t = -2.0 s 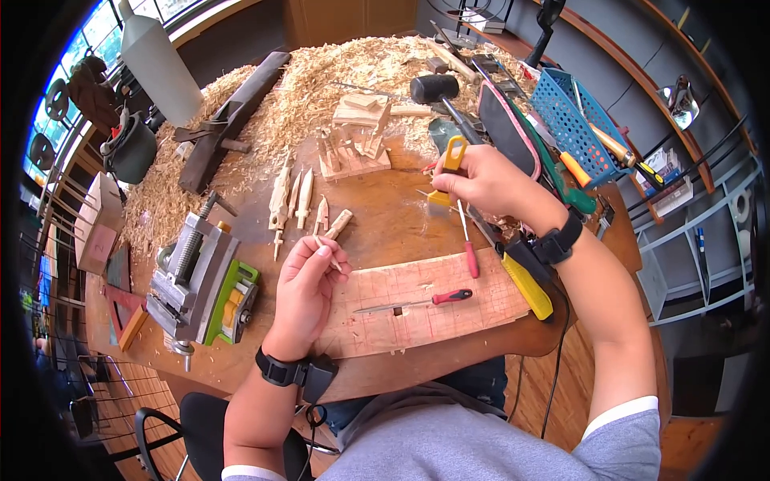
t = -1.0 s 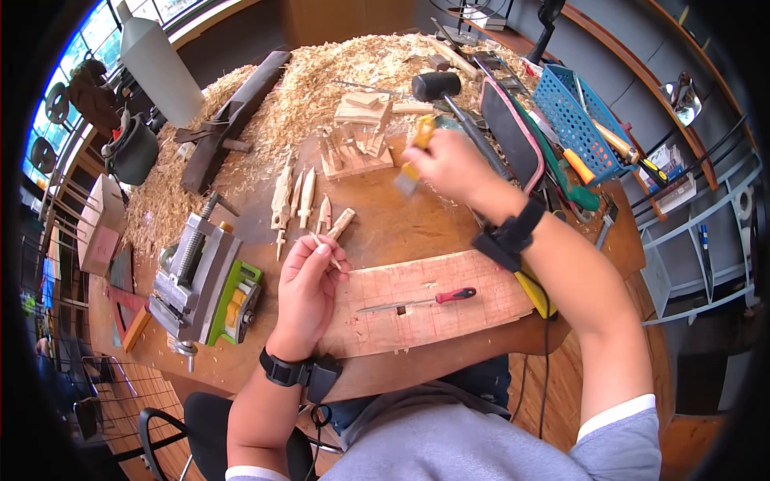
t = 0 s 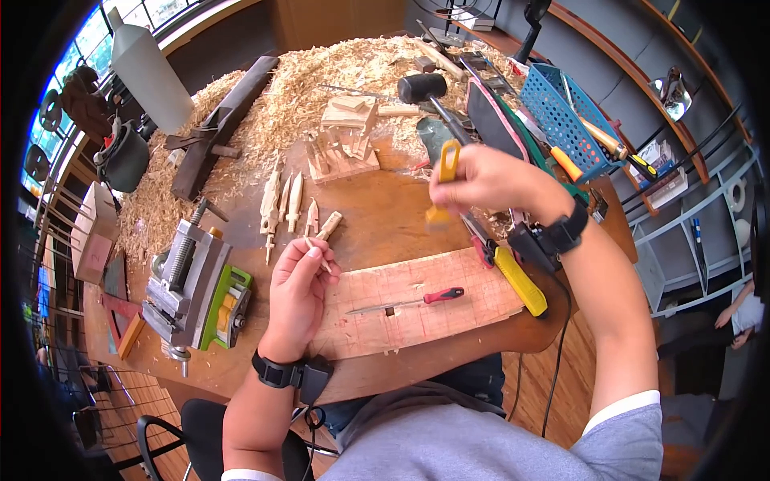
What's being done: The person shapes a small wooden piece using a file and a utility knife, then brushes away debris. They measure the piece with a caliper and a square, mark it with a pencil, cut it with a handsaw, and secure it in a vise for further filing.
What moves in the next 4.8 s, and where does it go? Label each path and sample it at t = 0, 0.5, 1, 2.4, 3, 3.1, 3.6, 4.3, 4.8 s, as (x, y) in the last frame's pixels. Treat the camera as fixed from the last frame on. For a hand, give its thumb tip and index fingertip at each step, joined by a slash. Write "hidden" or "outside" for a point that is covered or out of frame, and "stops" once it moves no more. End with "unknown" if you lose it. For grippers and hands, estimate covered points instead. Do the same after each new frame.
yellow and black brush: (445, 183) (380, 206) (371, 208) (414, 192) (455, 189) (450, 211) (412, 189) (372, 186) (362, 165)
small thin wooden pick: (318, 254) (336, 242) (338, 259) (305, 243) (344, 268) (352, 274) (357, 274) stops
left hand: (313, 248)/(320, 247) (340, 262)/(341, 234) (338, 269)/(341, 237) (313, 258)/(310, 226) (342, 280)/(350, 250) (349, 289)/(360, 263) (356, 292)/(367, 264) stops
right hand: (436, 202)/(437, 202) (364, 222)/(360, 227) (354, 223)/(353, 219) (403, 210)/(408, 211) (445, 197)/(446, 196) (444, 228)/(444, 227) (403, 206)/(406, 203) (361, 196)/(363, 202) (361, 165)/(362, 162)

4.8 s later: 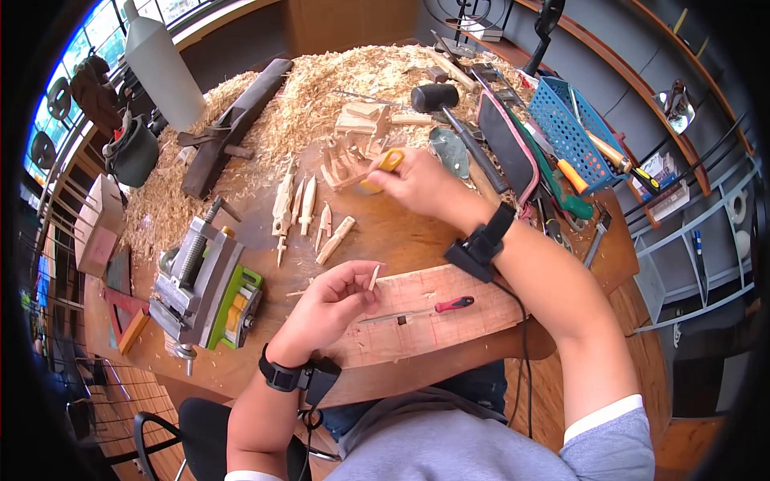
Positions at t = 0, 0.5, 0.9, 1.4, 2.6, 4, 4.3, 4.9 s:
yellow and black brush: (378, 172) (440, 134) (407, 114) (416, 130) (428, 224) (426, 255) (435, 234) (437, 233)
small thin wooden pick: (373, 279) (375, 278) (375, 277) (373, 275) (365, 262) (353, 267) stops
left hand: (371, 296)/(383, 268) (371, 295)/(382, 270) (374, 294)/(384, 270) (373, 294)/(383, 269) (362, 279)/(370, 258) (354, 275)/(353, 248) (355, 274)/(346, 257) (353, 272)/(347, 261)
right hand: (377, 172)/(378, 169) (427, 132)/(433, 145) (396, 110)/(396, 118) (405, 127)/(406, 135) (416, 226)/(415, 219) (421, 250)/(417, 243) (442, 235)/(433, 225) (431, 234)/(430, 229)

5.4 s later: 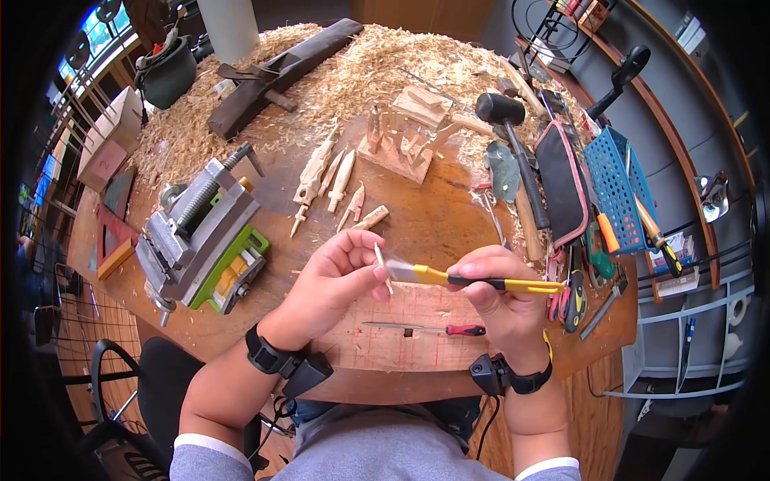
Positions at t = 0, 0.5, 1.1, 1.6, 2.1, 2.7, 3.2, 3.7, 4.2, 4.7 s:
yellow and black brush: (469, 279) (476, 260) (482, 262) (475, 269) (496, 255) (484, 258) (484, 263) (458, 294) (448, 317) (456, 308)
small thin wooden pick: (384, 267) (391, 270) (388, 268) (387, 270) (389, 267) (378, 261) (368, 256) (364, 250) stops
left hand: (380, 269)/(386, 246) (390, 286)/(396, 258) (384, 282)/(397, 258) (380, 271)/(398, 253) (378, 277)/(397, 253) (360, 281)/(405, 262) (365, 262)/(377, 242) (356, 253)/(372, 230) stops
right hand: (465, 291)/(463, 272) (474, 268)/(469, 253) (481, 264)/(476, 250) (473, 273)/(474, 256) (486, 259)/(483, 246) (468, 258)/(470, 245) (493, 266)/(482, 250) (447, 311)/(437, 291) (434, 328)/(429, 317) (443, 319)/(440, 307)

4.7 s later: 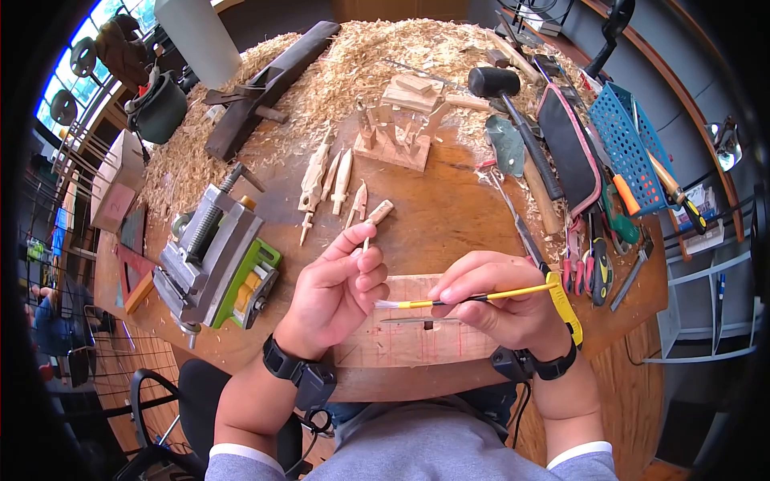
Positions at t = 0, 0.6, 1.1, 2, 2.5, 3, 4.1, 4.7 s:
yellow and black brush: (463, 298) (486, 256) (483, 255) (486, 250) (497, 232) (476, 255) (461, 265) (460, 266)
small thin wooden pick: (366, 245) (373, 263) (383, 267) (388, 276) (384, 268) (368, 183) hidden hidden
left hand: (359, 253)/(370, 227) (361, 254)/(374, 224) (373, 267)/(384, 234) (386, 276)/(388, 241) (384, 268)/(388, 242) (364, 180)/(363, 170) (370, 158)/(364, 157) (380, 164)/(371, 167)
right hand: (450, 311)/(446, 299) (497, 254)/(479, 243) (494, 254)/(476, 243) (492, 248)/(478, 239) (500, 232)/(494, 220) (480, 266)/(471, 249) (470, 275)/(458, 264) (470, 276)/(458, 263)

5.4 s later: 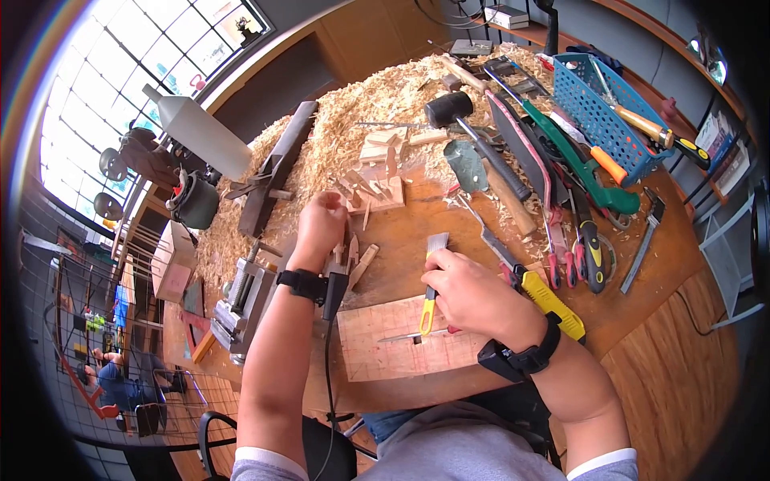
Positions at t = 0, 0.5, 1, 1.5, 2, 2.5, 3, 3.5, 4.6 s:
yellow and black brush: (432, 285) (431, 286) (429, 288) (423, 268) (420, 274) (441, 243) (444, 239) (442, 241) (444, 260)
small thin wooden pick: (366, 216) (392, 224) stops
carved wooden spearhead piece: hidden (338, 229) (335, 228) (379, 238) (398, 260) (402, 267) (393, 260) (392, 263) (409, 274)
left hand: (340, 207)/(335, 200) (340, 249)/(328, 242) (335, 249)/(326, 242) (373, 271)/(378, 259) (395, 294)/(400, 277) (395, 299)/(401, 279) (383, 288)/(398, 276) (380, 290)/(401, 272) (389, 299)/(406, 277)
right hand: (441, 294)/(430, 283) (438, 292)/(433, 289) (440, 297)/(426, 293) (431, 275)/(415, 269) (405, 281)/(400, 271) (418, 256)/(418, 248) (426, 249)/(426, 236) (425, 247)/(427, 235) (422, 263)/(416, 252)

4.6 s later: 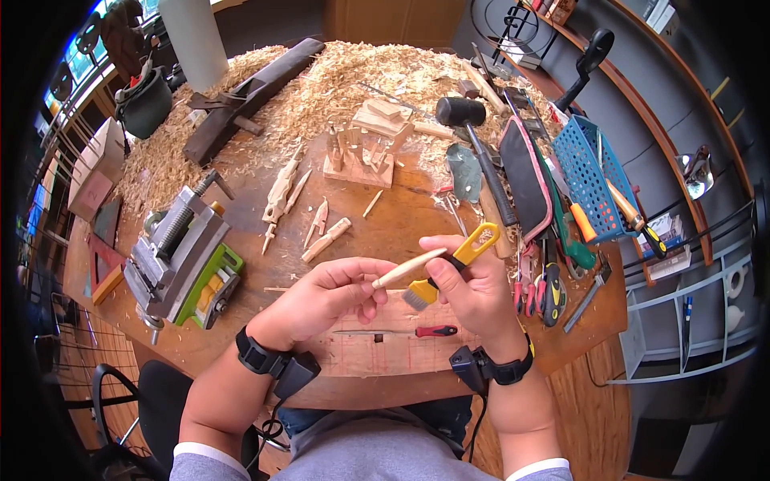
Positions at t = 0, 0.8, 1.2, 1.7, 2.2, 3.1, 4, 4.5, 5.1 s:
yellow and black brush: (452, 265) (428, 301) (434, 300) (407, 285) (416, 291) stops
carved wooden spearhead piece: (408, 268) (361, 263) (361, 260) (346, 236) (360, 246) (370, 264) (354, 256) (353, 260) (358, 278)
digital caliper: (596, 286) (596, 286) (596, 286) (596, 286) (596, 285) (652, 264) (426, 217) (417, 247) (425, 243)
left hand: (371, 289)/(393, 268) (353, 274)/(368, 252) (347, 260)/(378, 251) (333, 239)/(361, 227) (353, 273)/(373, 237) (349, 291)/(389, 245) (337, 283)/(365, 217) (341, 264)/(363, 220) (346, 273)/(376, 237)
right hand: (434, 261)/(425, 247) (394, 308)/(396, 288) (403, 308)/(401, 286) (401, 294)/(416, 275) (612, 257)/(614, 269) (659, 268)/(652, 249) (432, 260)/(448, 192) (440, 274)/(430, 227) (444, 270)/(441, 217)

